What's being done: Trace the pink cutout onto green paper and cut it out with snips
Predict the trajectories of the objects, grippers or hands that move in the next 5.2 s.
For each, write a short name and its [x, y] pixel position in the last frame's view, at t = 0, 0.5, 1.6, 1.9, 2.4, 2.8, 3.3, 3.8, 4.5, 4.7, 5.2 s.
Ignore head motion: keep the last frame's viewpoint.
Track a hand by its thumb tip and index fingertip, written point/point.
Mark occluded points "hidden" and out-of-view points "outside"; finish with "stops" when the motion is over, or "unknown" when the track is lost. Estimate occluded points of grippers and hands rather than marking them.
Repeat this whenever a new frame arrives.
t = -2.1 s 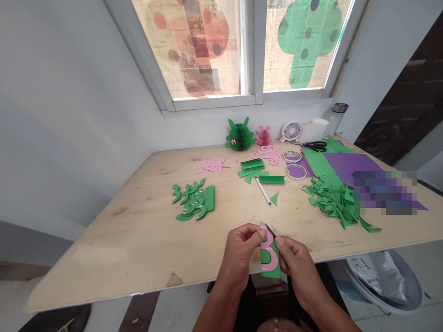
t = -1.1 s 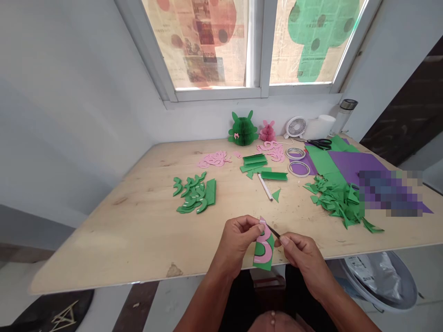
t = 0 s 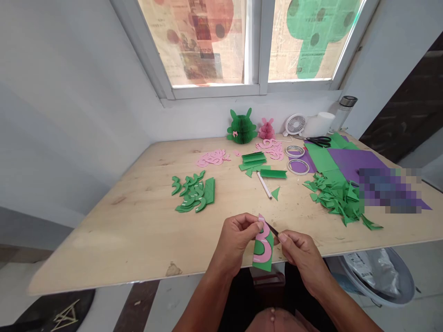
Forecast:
folded green paper with pink 3-shaped cutout: [263, 244] [264, 243] [259, 242] [253, 248] [249, 253] [248, 254] [247, 251] [246, 252] stops
left hand: [267, 224]/[264, 229] [267, 223]/[264, 229] [268, 223]/[262, 229] [269, 231]/[264, 232] [269, 240]/[265, 238] [266, 240]/[264, 240] [264, 240]/[261, 239] [264, 241]/[263, 241] [264, 243]/[263, 242] stops
right hand: [279, 233]/[273, 248] [279, 233]/[274, 248] [285, 229]/[280, 242] [286, 231]/[286, 244] [284, 234]/[292, 246] [284, 239]/[295, 248] [284, 238]/[295, 247] [282, 240]/[294, 247] [282, 240]/[297, 247] [281, 240]/[294, 247] [281, 241]/[293, 247]

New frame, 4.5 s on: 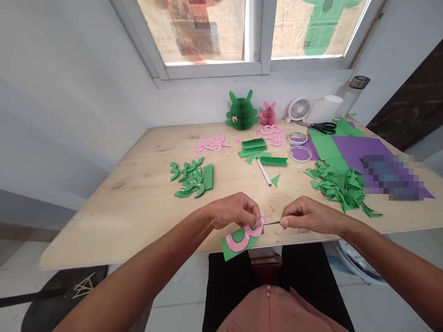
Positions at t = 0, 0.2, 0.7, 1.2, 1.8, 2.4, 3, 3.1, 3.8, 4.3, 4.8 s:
folded green paper with pink 3-shaped cutout: [242, 238] [242, 238] [241, 238] [241, 240] [240, 240] [243, 236] [254, 240] stops
small thread snips with blue-gray handles: [280, 222] [279, 222] [279, 223] [279, 224] [278, 225] [284, 207] [273, 209] stops
right hand: [279, 226]/[294, 233] [279, 226]/[291, 233] [279, 227]/[290, 233] [278, 227]/[294, 232] [278, 229]/[295, 233] [284, 208]/[284, 220] [262, 215]/[266, 222] stops

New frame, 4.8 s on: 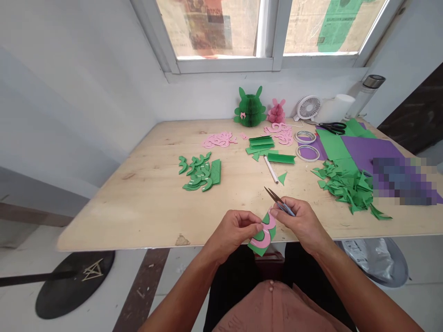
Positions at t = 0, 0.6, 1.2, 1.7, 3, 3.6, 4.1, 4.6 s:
folded green paper with pink 3-shaped cutout: [263, 234] [263, 233] [263, 234] [260, 225] [263, 224] [271, 229] [273, 231] [264, 214]
small thread snips with blue-gray handles: [280, 203] [279, 204] [279, 204] [280, 213] [284, 211] [282, 214] [283, 216] [285, 204]
left hand: [269, 227]/[265, 230] [269, 229]/[263, 234] [269, 229]/[264, 234] [261, 219]/[258, 225] [264, 218]/[259, 225] [272, 222]/[267, 230] [273, 224]/[268, 232] [261, 207]/[258, 216]
right hand: [269, 210]/[275, 216] [269, 212]/[275, 218] [268, 211]/[273, 218] [270, 219]/[269, 222] [280, 218]/[275, 224] [269, 221]/[272, 227] [269, 221]/[272, 228] [281, 210]/[275, 218]

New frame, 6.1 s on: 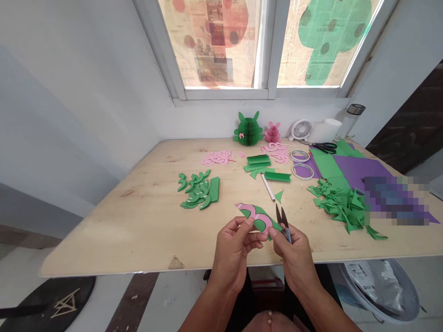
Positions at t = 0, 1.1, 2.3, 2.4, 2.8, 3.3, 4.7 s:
right hand: [270, 228]/[273, 237] [270, 233]/[272, 242] [269, 233]/[274, 244] [269, 233]/[274, 243] [269, 232]/[272, 242] [268, 231]/[268, 238] [286, 232]/[292, 253]

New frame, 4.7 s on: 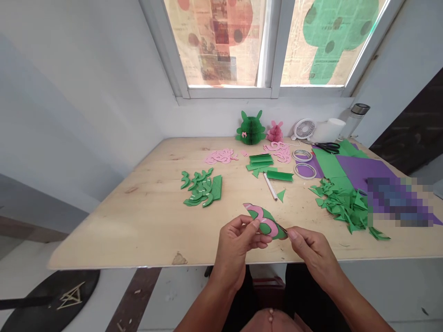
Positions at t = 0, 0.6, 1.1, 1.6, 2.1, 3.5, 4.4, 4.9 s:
right hand: [288, 230]/[294, 251] [289, 229]/[298, 252] [290, 229]/[302, 251] [290, 229]/[299, 250] [290, 228]/[286, 248] [288, 229]/[283, 247] stops

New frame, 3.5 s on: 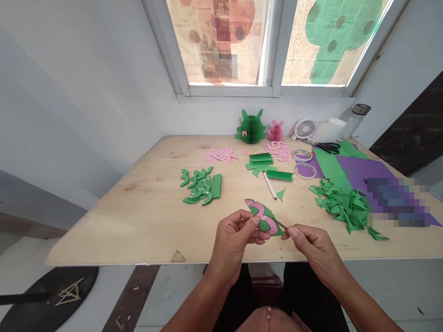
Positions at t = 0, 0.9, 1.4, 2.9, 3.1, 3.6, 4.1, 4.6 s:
folded green paper with pink 3-shaped cutout: [264, 218] [264, 218] [264, 216] [266, 220] [266, 221] [267, 222] [267, 222] [263, 238]
left hand: [263, 215]/[258, 225] [265, 217]/[260, 226] [265, 216]/[260, 224] [265, 219]/[260, 228] [267, 219]/[262, 227] [268, 220]/[262, 228] [269, 219]/[263, 228] [269, 230]/[257, 236]
right hand: [288, 228]/[282, 246] [289, 227]/[283, 243] [288, 226]/[283, 243] [285, 226]/[282, 243] [285, 227]/[282, 241] [286, 227]/[286, 243] [287, 227]/[287, 242] [295, 226]/[305, 244]

